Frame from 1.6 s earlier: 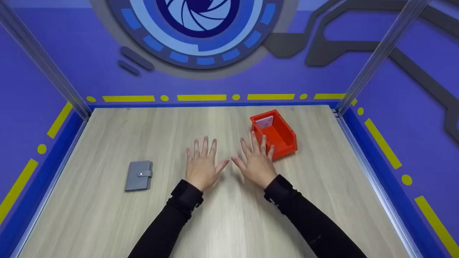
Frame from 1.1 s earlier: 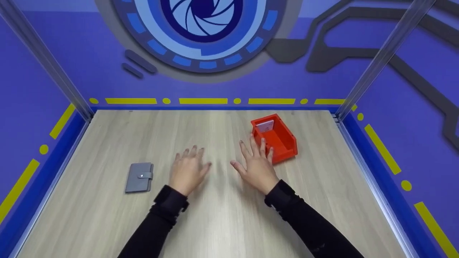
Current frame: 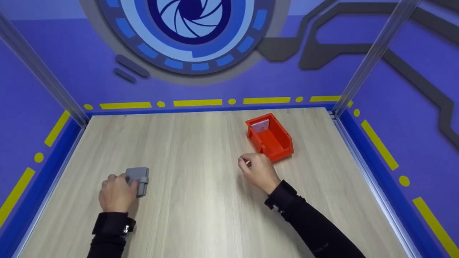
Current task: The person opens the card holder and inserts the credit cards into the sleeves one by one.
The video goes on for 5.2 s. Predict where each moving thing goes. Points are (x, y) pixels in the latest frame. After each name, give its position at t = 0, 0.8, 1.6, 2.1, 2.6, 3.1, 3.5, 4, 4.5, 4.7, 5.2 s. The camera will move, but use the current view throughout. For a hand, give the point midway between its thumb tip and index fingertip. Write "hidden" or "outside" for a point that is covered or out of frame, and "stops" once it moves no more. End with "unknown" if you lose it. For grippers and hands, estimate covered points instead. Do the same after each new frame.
gray card holder: (137, 181) (139, 173) (206, 139) (225, 144) (226, 146) (227, 147) (225, 144) (229, 145) (233, 147) stops
left hand: (138, 182) (139, 173) (204, 144) (224, 151) (228, 152) (229, 153) (223, 148) (225, 148) (227, 148) stops
right hand: (241, 163) (239, 163) (232, 154) (234, 155) (236, 154) (236, 155) (246, 149) (245, 145) (246, 149) (245, 152) (246, 154)

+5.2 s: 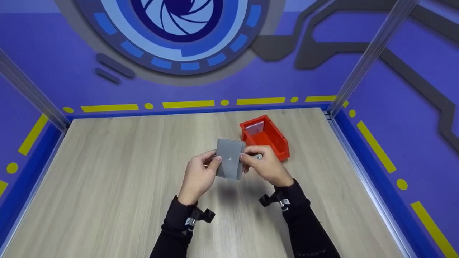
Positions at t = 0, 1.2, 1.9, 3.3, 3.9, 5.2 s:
gray card holder: (229, 158) (237, 155) (232, 161) (219, 181) stops
left hand: (223, 157) (226, 158) (228, 169) (201, 185) stops
right hand: (241, 161) (248, 157) (246, 162) (238, 170) (234, 171) (233, 170)

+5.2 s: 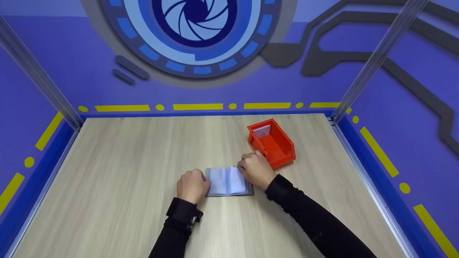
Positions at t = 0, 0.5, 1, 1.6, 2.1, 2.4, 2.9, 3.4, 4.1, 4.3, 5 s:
pale pink patterned credit card: (262, 132) (262, 132) (262, 132) (262, 132) (262, 132) (261, 132) (261, 132) (262, 130) (263, 129) (263, 129) (257, 120)
right hand: (241, 170) (233, 169) (225, 175) (244, 144) (272, 131) (269, 129) (267, 126) (268, 126) (271, 126) (272, 127) (266, 131)

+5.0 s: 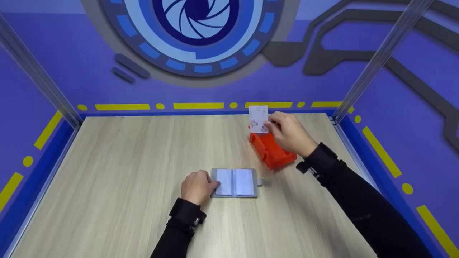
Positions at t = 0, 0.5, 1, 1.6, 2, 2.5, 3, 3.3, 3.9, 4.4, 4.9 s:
pale pink patterned credit card: (259, 119) (244, 175) (242, 181) (241, 178) (241, 180) (240, 181) (239, 181) (237, 181) (233, 181) (231, 181) (227, 182)
right hand: (268, 131) (253, 178) (252, 186) (251, 184) (251, 185) (250, 187) (250, 187) (249, 187) (245, 186) (242, 186) (239, 188)

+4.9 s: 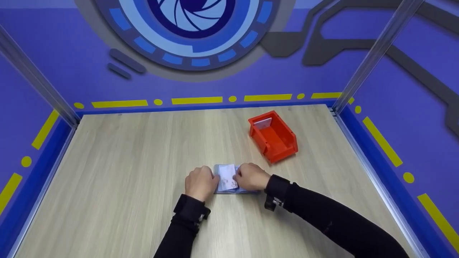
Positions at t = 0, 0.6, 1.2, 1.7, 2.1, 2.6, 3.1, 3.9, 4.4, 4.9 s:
right hand: (240, 182) (239, 177) (252, 171) (251, 173) (252, 172) (247, 168) (244, 167) (228, 172) (232, 146) (261, 132)

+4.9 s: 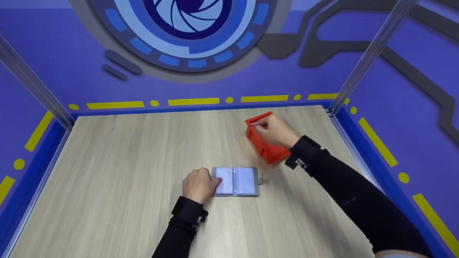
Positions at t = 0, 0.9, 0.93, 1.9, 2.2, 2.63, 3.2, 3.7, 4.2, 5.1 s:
pale pink patterned credit card: (255, 125) (261, 125) (260, 125) (259, 125) (260, 124) (261, 121) (265, 106) (251, 145) (245, 175) (242, 176)
right hand: (258, 133) (271, 118) (271, 117) (270, 116) (269, 117) (272, 118) (277, 118) (262, 157) (258, 183) (255, 186)

